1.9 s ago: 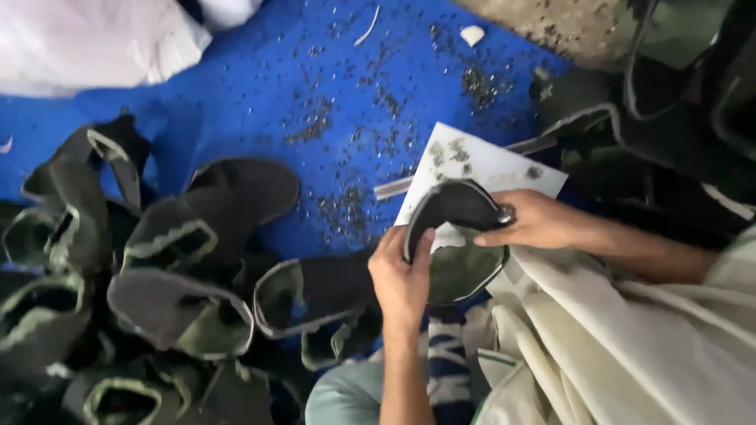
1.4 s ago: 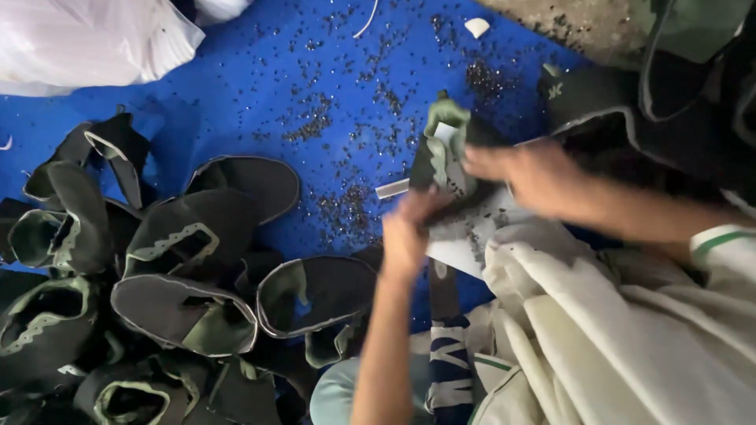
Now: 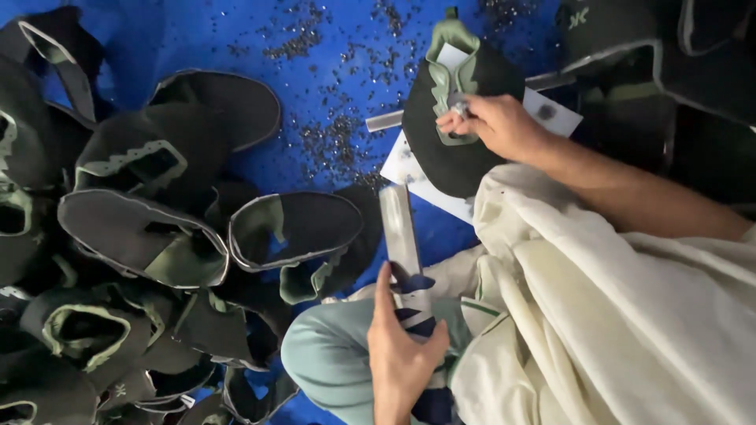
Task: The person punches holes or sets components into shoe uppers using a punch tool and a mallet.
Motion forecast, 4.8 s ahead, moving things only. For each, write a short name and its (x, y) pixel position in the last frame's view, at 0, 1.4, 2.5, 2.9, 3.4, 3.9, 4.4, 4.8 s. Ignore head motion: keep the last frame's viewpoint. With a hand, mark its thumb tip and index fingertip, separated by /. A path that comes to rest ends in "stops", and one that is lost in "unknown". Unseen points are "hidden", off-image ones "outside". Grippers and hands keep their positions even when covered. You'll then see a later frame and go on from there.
metal hole punch: (459, 107) (471, 65) (472, 36) (478, 34) (435, 98) (436, 82) (440, 63) (444, 55)
flat metal bar mallet with cloth-wrapped handle: (408, 277) (366, 182) (367, 149) (434, 156) (346, 401) (318, 205) (343, 183) (390, 164)
left hand: (441, 321)/(383, 260) (456, 242)/(419, 230) (459, 228)/(424, 224) (463, 209)/(433, 201) (451, 334)/(429, 330) (432, 250)/(394, 249) (434, 242)/(403, 246) (441, 219)/(414, 215)
right hand: (462, 119)/(452, 113) (466, 60)/(460, 74) (468, 26)/(460, 40) (468, 46)/(464, 50) (427, 110)/(424, 112) (429, 86)/(425, 92) (430, 70)/(426, 79) (438, 64)/(432, 70)

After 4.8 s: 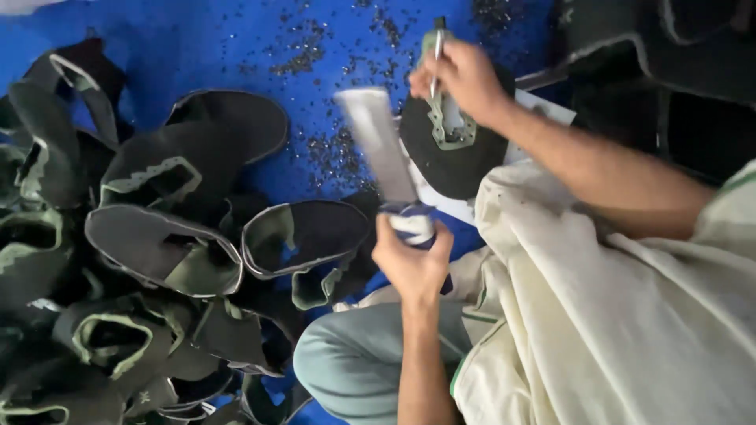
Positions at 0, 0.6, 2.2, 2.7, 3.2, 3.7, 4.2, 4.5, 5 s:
metal hole punch: (437, 59) (432, 40) hidden (509, 120) (526, 123) (540, 126) (552, 129) (540, 82) (562, 70)
flat metal bar mallet with cloth-wrapped handle: (387, 165) (335, 151) (446, 275) stops
thin translucent strip: (478, 100) (478, 100) (478, 100) (478, 100) (478, 100) (478, 100) (478, 100) (454, 102) (458, 103)
black shoe upper with green trim: hidden hidden outside (448, 157) (449, 116) (454, 119) (453, 124) (467, 108) (467, 108)
left hand: (438, 216)/(412, 213) (424, 218)/(390, 216) (337, 205)/(340, 194) (408, 149)/(402, 142) (418, 170)/(431, 145) (465, 206)/(465, 168) (429, 167)/(396, 154) (431, 150)/(382, 124) (432, 148)/(389, 128)
right hand: (431, 68)/(426, 74) (423, 44)/(419, 57) outside (483, 140)/(484, 112) (509, 103)/(472, 90) (518, 164)/(489, 137) (561, 145)/(540, 123) (549, 95)/(533, 72) (557, 82)/(548, 70)

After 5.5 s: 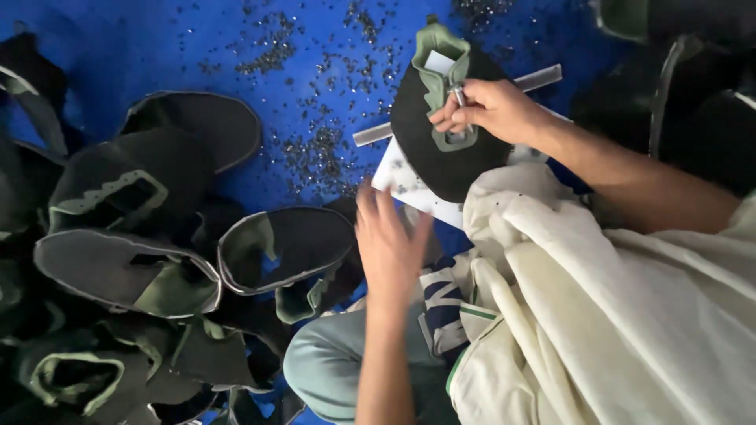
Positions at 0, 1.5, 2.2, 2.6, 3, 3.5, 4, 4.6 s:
metal hole punch: (461, 104) (454, 79) (452, 79) (455, 47) (456, 55) (442, 65) (421, 114) (419, 89)
flat metal bar mallet with cloth-wrapped handle: (439, 295) (272, 401) (357, 384) (307, 212) (434, 168) (373, 300) (341, 249) (357, 220)
left hand: (432, 217)/(387, 182) (450, 330)/(396, 321) (452, 253)/(418, 253) (442, 257)/(403, 251) (469, 221)/(435, 212) (447, 218)/(417, 205) (428, 282)/(396, 284) (435, 266)/(402, 261)
right hand: (454, 111)/(450, 113) (451, 95)/(449, 104) (448, 81)/(442, 88) (450, 36)/(443, 51) (452, 61)/(443, 56) (435, 63)/(428, 60) (416, 114)/(408, 118) (414, 97)/(411, 105)

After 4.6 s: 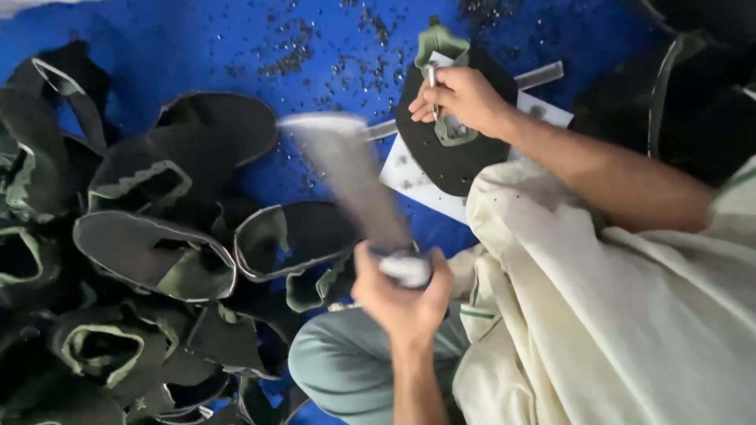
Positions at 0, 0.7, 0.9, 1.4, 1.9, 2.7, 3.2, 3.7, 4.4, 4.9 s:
metal hole punch: (432, 91) (436, 87) (434, 84) (428, 77) (423, 69) (526, 41) outside (484, 134) (504, 156) (460, 85)
flat metal bar mallet with cloth-wrapped handle: (364, 198) (336, 361) (421, 167) (424, 144) (348, 267) (442, 295) stops
black shoe upper with green trim: outside outside outside outside outside outside outside (427, 174) (450, 141) (453, 121)
left hand: (438, 251)/(406, 246) (428, 245)/(385, 245) (445, 215)/(417, 202) (441, 204)/(416, 193) (437, 196)/(402, 193) (417, 129)/(391, 128) (346, 230)/(346, 219) (384, 188)/(374, 173) (430, 197)/(448, 161) (462, 261)/(437, 218)
right hand: (428, 99)/(424, 106) (431, 85)/(427, 93) (431, 106)/(422, 99) (430, 91)/(421, 88) (426, 68)/(422, 71) (513, 53)/(503, 49) (598, 7)/outside (462, 154)/(463, 112) (526, 139)/(479, 117) (457, 91)/(448, 92)

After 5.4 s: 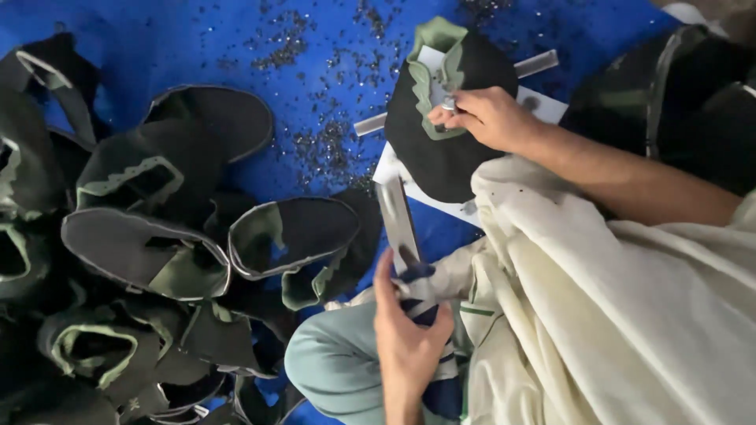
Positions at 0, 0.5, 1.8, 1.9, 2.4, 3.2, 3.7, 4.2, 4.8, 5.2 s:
metal hole punch: (450, 105) (467, 101) (455, 71) (457, 21) (461, 20) (428, 61) (420, 134) (413, 90) (412, 92) (420, 52)
flat metal bar mallet with cloth-wrapped handle: (408, 266) (428, 188) (422, 165) (376, 146) (418, 154) (362, 190) (375, 246) (346, 376) (365, 267) (291, 382)
left hand: (445, 305)/(387, 251) (461, 235)/(436, 226) (460, 211)/(429, 197) (449, 211)/(418, 203) (455, 206)/(428, 198) (434, 234)/(403, 239) (440, 237)/(413, 240) (420, 268)/(369, 272) (433, 218)/(398, 212) (420, 246)/(387, 252)
right hand: (451, 113)/(447, 111) (460, 112)/(452, 106) (458, 81)/(446, 79) (452, 45)/(447, 50) (448, 26)/(444, 39) (435, 52)/(429, 55) (423, 130)/(414, 127) (412, 102)/(407, 104) (414, 93)/(405, 92) (410, 47)/(407, 57)

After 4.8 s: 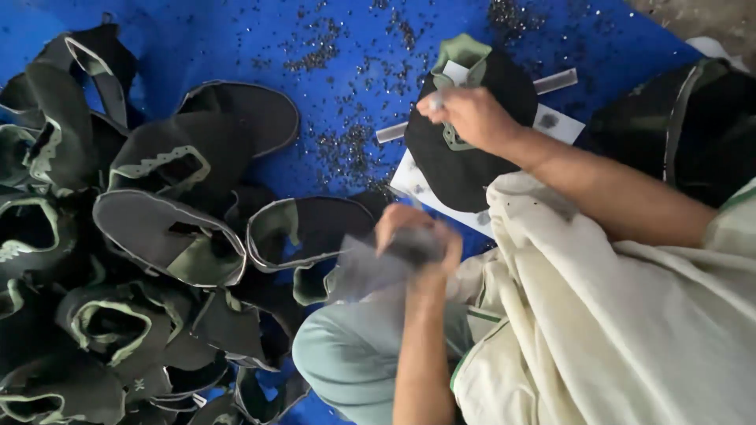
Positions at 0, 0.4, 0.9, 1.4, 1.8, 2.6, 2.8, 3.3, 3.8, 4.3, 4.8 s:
metal hole punch: (436, 104) (446, 67) (448, 53) (496, 26) (552, 69) (535, 97) (530, 105) (516, 126) (506, 123) (532, 124) (557, 126)
flat metal bar mallet with cloth-wrapped handle: (384, 262) (317, 353) (325, 189) (420, 190) (442, 303) stops
black shoe upper with green trim: hidden hidden hidden hidden hidden hidden (422, 137) (463, 163) (458, 127) (461, 137) (460, 137)
left hand: (449, 224)/(415, 215) (438, 245)/(407, 248) (424, 239)/(388, 241) (451, 246)/(425, 239) (428, 239)/(397, 220) (385, 210)/(382, 197) (434, 211)/(394, 173) (426, 161)/(417, 147) (428, 170)/(444, 144) (476, 210)/(470, 175) (421, 171)/(404, 161)
right hand: (438, 105)/(429, 104) (438, 62)/(433, 71) (444, 39)/(439, 50) (484, 41)/(474, 49) (546, 79)/(534, 68) outside (522, 184)/(506, 170) (493, 146)/(484, 114) (510, 124)/(488, 103) (521, 176)/(491, 158) (565, 119)/(553, 109)

